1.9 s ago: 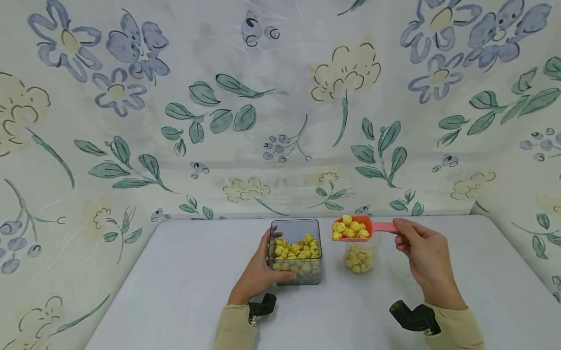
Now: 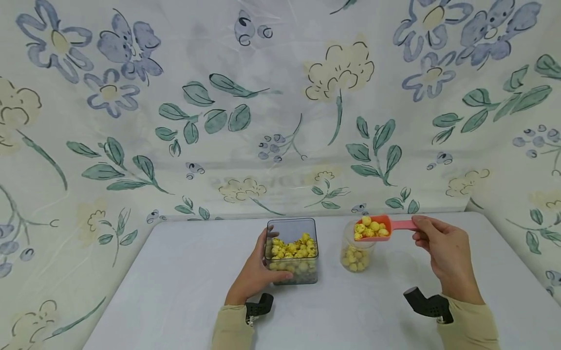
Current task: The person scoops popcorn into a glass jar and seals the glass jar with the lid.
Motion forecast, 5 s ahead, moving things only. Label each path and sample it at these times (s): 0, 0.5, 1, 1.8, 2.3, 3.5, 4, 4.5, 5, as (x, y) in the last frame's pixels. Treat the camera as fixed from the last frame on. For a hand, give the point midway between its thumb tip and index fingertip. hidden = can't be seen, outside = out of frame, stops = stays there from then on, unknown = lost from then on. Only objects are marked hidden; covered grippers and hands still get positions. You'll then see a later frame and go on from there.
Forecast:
pink plastic scoop: (384, 227) (386, 226) (389, 226) (383, 216) (347, 223) (318, 229) (311, 232) (308, 229) (305, 233)
right hand: (398, 213) (402, 213) (405, 212) (400, 209) (364, 216) (321, 215) (309, 216) (299, 214) (288, 217)

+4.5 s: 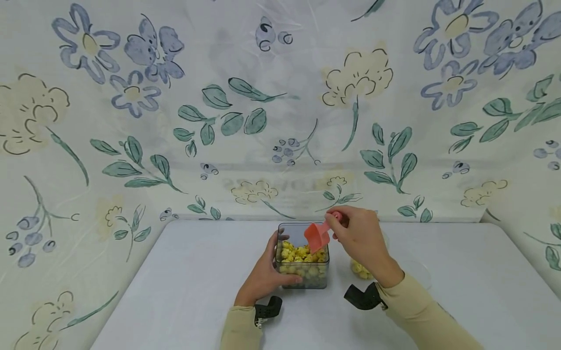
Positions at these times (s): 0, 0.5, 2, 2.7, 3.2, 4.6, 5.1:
pink plastic scoop: (321, 233) (318, 237) (309, 248) (306, 249) (306, 248) stops
right hand: (311, 218) (300, 221) (302, 237) (299, 238) (303, 235) (304, 231) (312, 232)

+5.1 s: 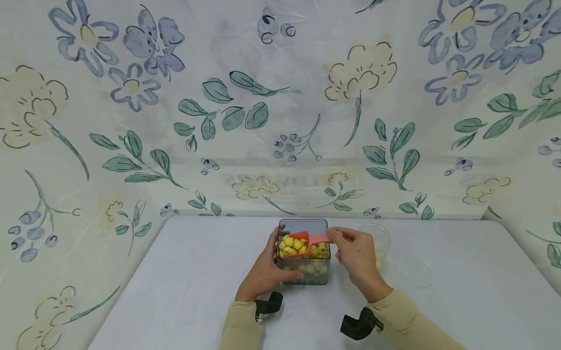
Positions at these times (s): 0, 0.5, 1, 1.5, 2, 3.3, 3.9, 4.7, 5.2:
pink plastic scoop: (306, 241) (311, 243) (306, 243) (311, 243) (315, 242) (328, 235) (339, 234) (359, 231) (370, 233)
right hand: (313, 229) (320, 231) (314, 231) (320, 233) (326, 234) (342, 227) (353, 226) (372, 225) (384, 226)

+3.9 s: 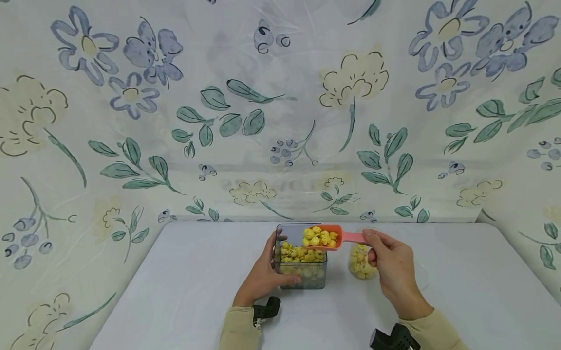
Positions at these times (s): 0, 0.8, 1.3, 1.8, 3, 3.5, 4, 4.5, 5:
pink plastic scoop: (336, 237) (355, 234) (366, 235) (377, 237) (396, 238) (401, 237) (404, 237) (405, 234) (404, 231)
right hand: (350, 229) (368, 227) (379, 229) (390, 230) (412, 232) (417, 230) (420, 228) (423, 224) (422, 222)

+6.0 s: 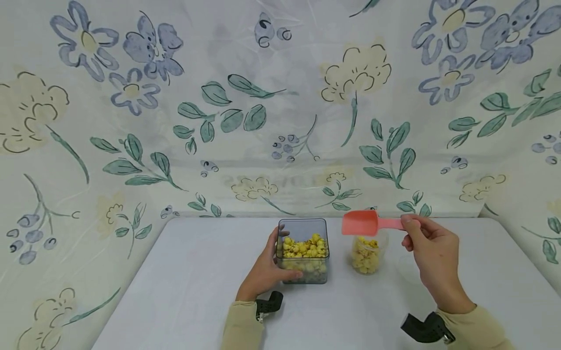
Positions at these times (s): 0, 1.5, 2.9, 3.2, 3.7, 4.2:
pink plastic scoop: (371, 223) (329, 227) (315, 234) (315, 234) (312, 237) (312, 241)
right hand: (387, 214) (337, 214) (308, 220) (304, 222) (298, 227) (303, 230)

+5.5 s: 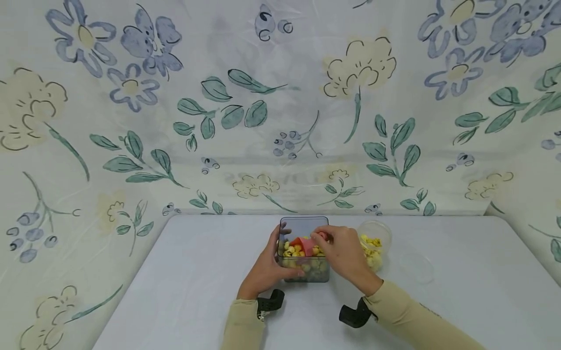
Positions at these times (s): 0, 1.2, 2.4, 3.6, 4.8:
pink plastic scoop: (307, 244) (310, 243) (309, 239) (309, 236) (319, 231)
right hand: (297, 235) (307, 229) (317, 226) (319, 226) (330, 224)

